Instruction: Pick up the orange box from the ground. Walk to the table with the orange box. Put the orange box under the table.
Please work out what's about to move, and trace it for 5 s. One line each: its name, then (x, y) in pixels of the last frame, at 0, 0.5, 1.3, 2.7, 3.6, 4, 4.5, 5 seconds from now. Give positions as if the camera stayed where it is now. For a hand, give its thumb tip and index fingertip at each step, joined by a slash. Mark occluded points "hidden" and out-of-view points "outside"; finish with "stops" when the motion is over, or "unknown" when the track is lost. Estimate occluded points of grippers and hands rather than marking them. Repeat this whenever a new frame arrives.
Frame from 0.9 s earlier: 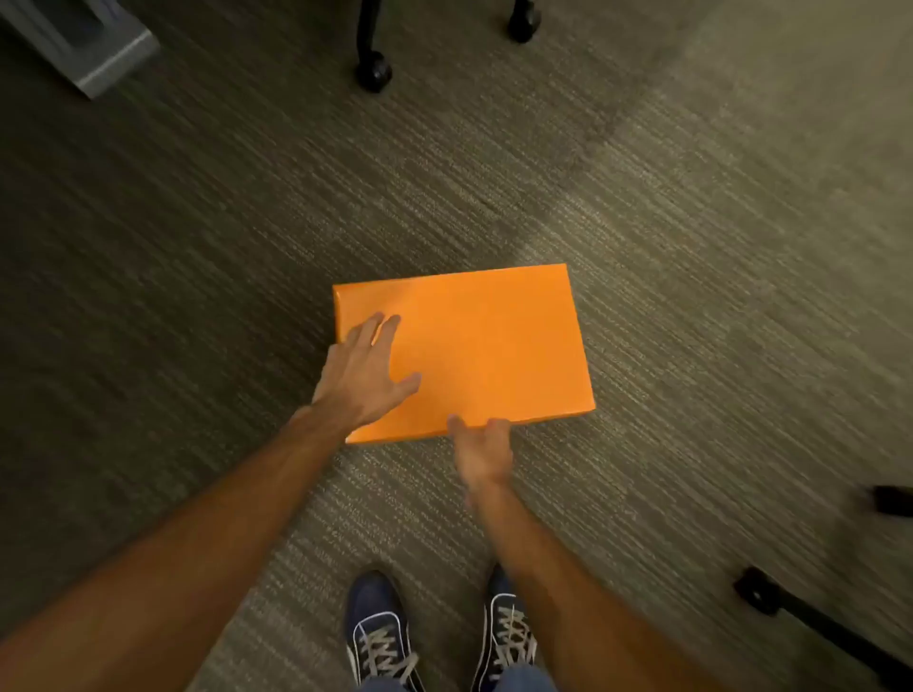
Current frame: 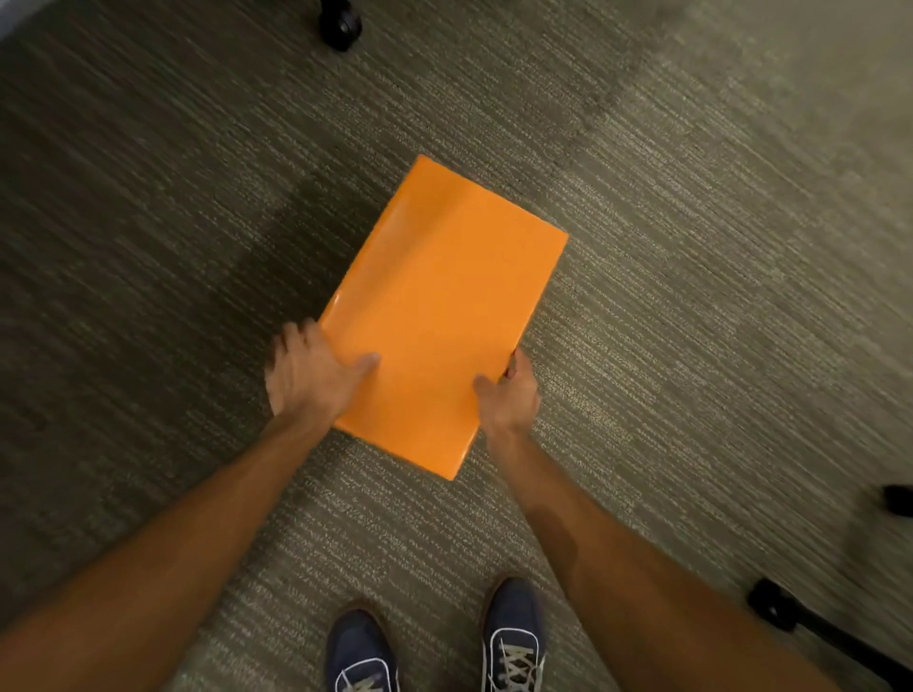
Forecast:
orange box: (439, 314) (418, 321) (226, 401) hidden outside outside outside outside
left hand: (375, 358)/(305, 329) (369, 398)/(329, 387) (175, 586)/(137, 558) unknown
right hand: (483, 380)/(503, 348) (466, 410)/(487, 390) (385, 495)/(404, 433) unknown

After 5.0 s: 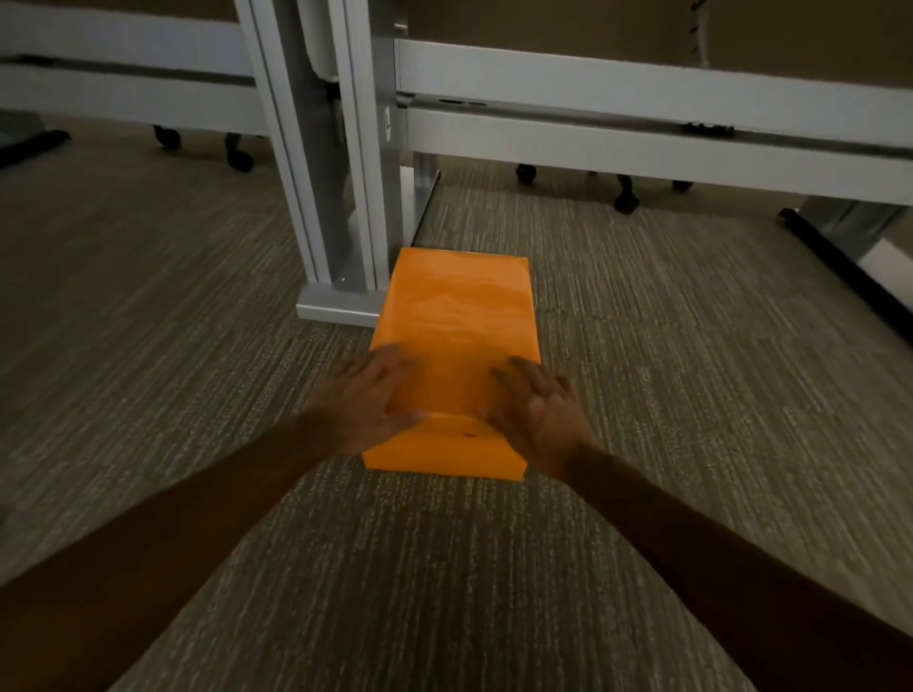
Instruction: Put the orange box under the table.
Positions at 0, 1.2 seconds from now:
orange box: (456, 354) (458, 300)
left hand: (425, 413)/(417, 355) (410, 344)/(425, 312)
right hand: (487, 411)/(497, 371) (482, 356)/(467, 324)

